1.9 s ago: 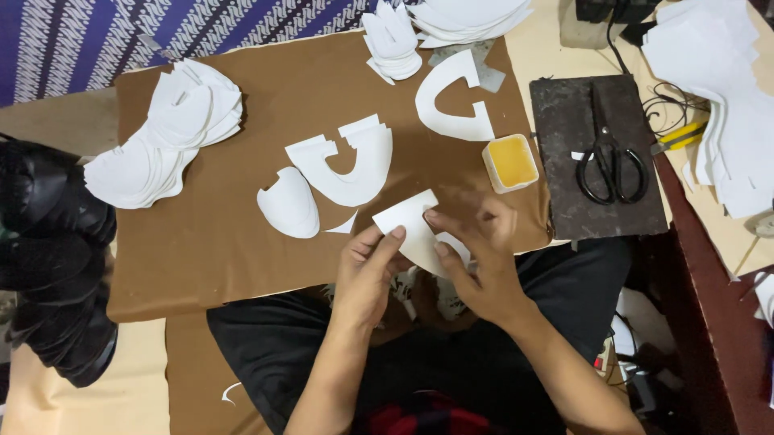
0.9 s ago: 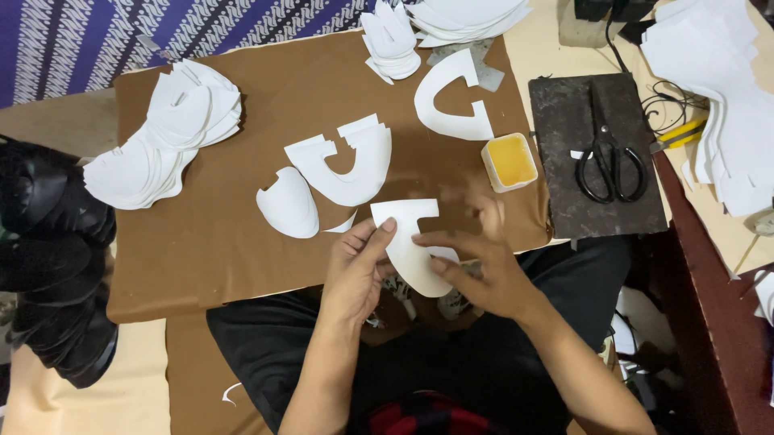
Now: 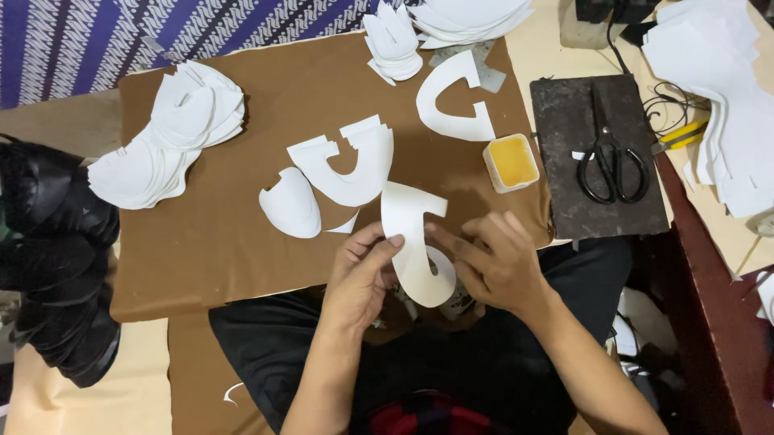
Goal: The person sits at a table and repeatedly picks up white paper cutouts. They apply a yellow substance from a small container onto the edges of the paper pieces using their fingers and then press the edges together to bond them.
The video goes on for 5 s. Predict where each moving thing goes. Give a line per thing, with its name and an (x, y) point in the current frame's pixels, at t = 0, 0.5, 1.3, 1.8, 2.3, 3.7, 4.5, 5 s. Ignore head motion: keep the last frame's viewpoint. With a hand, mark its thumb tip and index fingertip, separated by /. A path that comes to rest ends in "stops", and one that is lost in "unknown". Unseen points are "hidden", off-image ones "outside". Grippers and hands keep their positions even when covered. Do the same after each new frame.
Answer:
white U-shaped paper cutout: (410, 248) (416, 246) (412, 243) (413, 249) (419, 256) (424, 240) (420, 241) (414, 251)
left hand: (401, 236)/(407, 227) (409, 232)/(414, 221) (409, 240)/(416, 230) (404, 237)/(410, 226) (413, 245)/(419, 235) (423, 244)/(428, 230) (409, 238)/(418, 229) (406, 232)/(407, 222)
right hand: (462, 247)/(434, 228) (454, 251)/(424, 229) (441, 262)/(420, 231) (446, 263)/(419, 246) (434, 268)/(424, 227) (435, 271)/(435, 246) (441, 268)/(442, 262) (435, 283)/(434, 259)

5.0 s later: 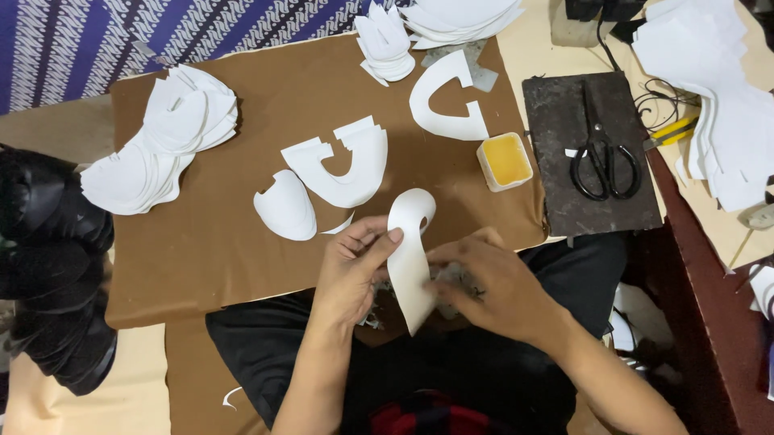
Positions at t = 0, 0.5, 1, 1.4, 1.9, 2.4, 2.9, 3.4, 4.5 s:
white U-shaped paper cutout: (409, 251) (414, 246) (410, 248) (408, 254) (399, 237) (399, 225) (434, 234) stops
left hand: (399, 232)/(401, 222) (398, 234)/(406, 227) (408, 246)/(410, 235) (396, 238)/(402, 235) (403, 247)/(398, 225) (403, 234)/(402, 213) (443, 242)/(443, 219) (430, 232)/(434, 215) (427, 250)/(428, 228)
right hand: (429, 282)/(428, 258) (431, 275)/(432, 233) (432, 284)/(426, 242) (482, 269)/(478, 239) (491, 186)/(501, 168) (509, 205)/(518, 183) (505, 245)/(469, 216) (482, 273)/(440, 240) (449, 266)/(445, 234)

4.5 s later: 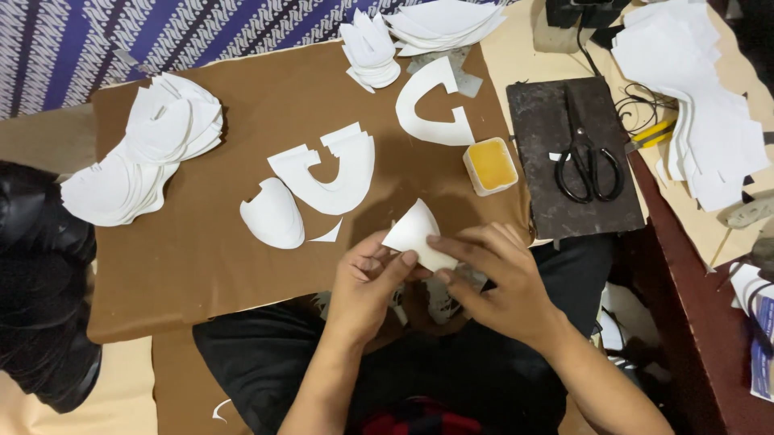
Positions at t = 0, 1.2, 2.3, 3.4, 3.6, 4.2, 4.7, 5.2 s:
white U-shaped paper cutout: (417, 237) (417, 237) (420, 237) (374, 177) (367, 143) (370, 133) (362, 136) (362, 136)
stack of white U-shaped cutouts: (328, 188) (328, 188) (328, 188) (328, 188) (328, 188) (328, 188) (329, 161) (327, 173)
left hand: (414, 256)/(415, 234) (410, 251)/(413, 234) (410, 254)/(416, 237) (359, 147)/(358, 119) (361, 100)/(365, 80) (368, 103)/(364, 96) (368, 178)/(343, 163) (363, 192)/(334, 177)
right hand: (435, 272)/(430, 240) (441, 280)/(424, 249) (475, 239)/(474, 186) (425, 201)/(481, 162) (417, 171)/(464, 144) (407, 158)/(454, 126) (409, 175)/(451, 132) (477, 201)/(496, 172)

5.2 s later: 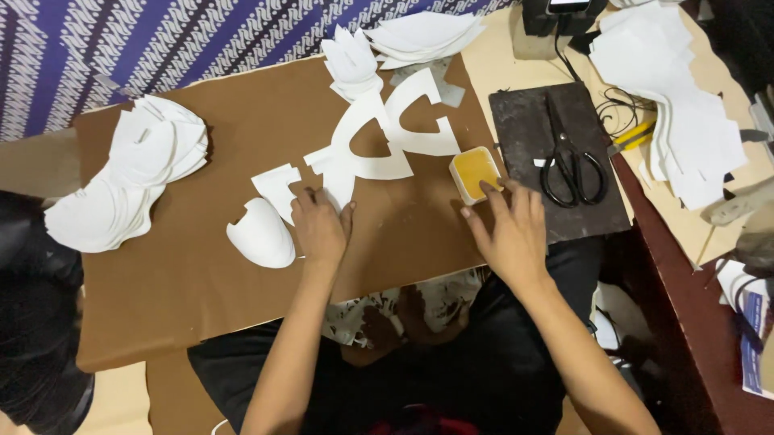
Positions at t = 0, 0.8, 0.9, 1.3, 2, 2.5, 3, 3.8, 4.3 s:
white U-shaped paper cutout: hidden hidden hidden (335, 225) (336, 231) (376, 249) (390, 258) (413, 281) (418, 281)
stack of white U-shaped cutouts: (314, 193) (354, 233) (352, 235) (351, 242) (316, 252) stops
left hand: (353, 208)/(322, 194) (352, 254)/(358, 234) (360, 244)/(357, 221) (336, 216)/(313, 199) (349, 207)/(344, 200) (358, 233)/(354, 226) (368, 241)/(371, 235) (395, 255)/(402, 246) (397, 256)/(404, 244)
right hand: (465, 214)/(482, 185) (461, 196)/(475, 180) (470, 196)/(479, 180) (474, 213)/(484, 201) (479, 213)/(488, 200) (478, 212)/(492, 200) (476, 212)/(498, 221) (440, 281)/(409, 247) (440, 284)/(406, 249)

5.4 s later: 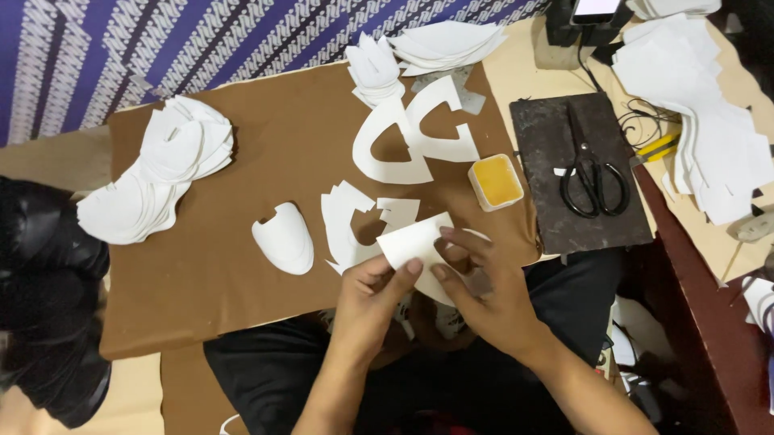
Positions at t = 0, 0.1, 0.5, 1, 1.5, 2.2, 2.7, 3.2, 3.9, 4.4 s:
white U-shaped paper cutout: (422, 255) (416, 267) (418, 283) (408, 275) (412, 260) (414, 270) (402, 266) (400, 250) (428, 271) (417, 266)
left hand: (420, 262)/(425, 256) (415, 252)/(421, 244) (407, 259)/(418, 244) (394, 249)/(408, 240) (415, 267)/(420, 244) (415, 263)/(417, 247) (402, 261)/(398, 235) (398, 254)/(398, 239) (426, 265)/(430, 251) (407, 256)/(415, 239)
right hand: (434, 267)/(445, 228) (438, 279)/(435, 242) (446, 286)/(424, 265) (446, 300)/(423, 270) (436, 285)/(439, 246) (456, 310)/(433, 284) (491, 211)/(497, 189) (501, 221)/(506, 205) (479, 268)/(439, 246) (471, 291)/(429, 272)

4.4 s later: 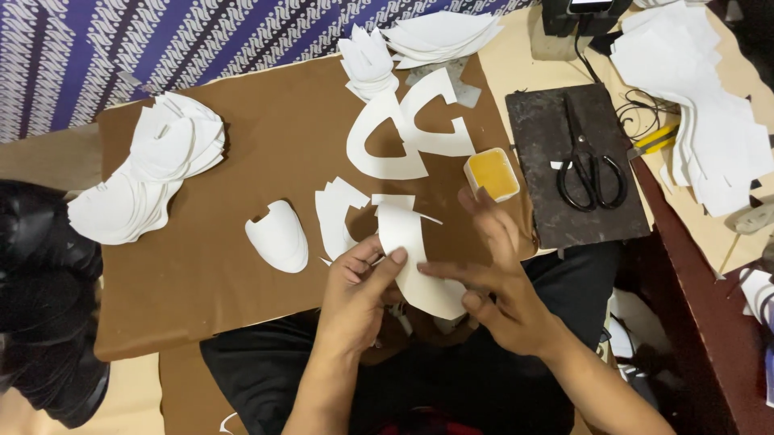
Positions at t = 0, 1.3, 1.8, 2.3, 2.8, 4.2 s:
white U-shaped paper cutout: (411, 263) (421, 275) (420, 269) (430, 273) (421, 279) (428, 269)
left hand: (401, 252)/(409, 235) (411, 264)/(423, 246) (410, 264)/(423, 259) (426, 282)/(436, 267) (418, 271)/(429, 260) (431, 287)/(437, 260)
right hand: (465, 289)/(422, 269) (441, 309)/(422, 276) (436, 309)/(424, 276) (438, 311)/(432, 269) (439, 323)/(433, 276) (445, 305)/(439, 269)

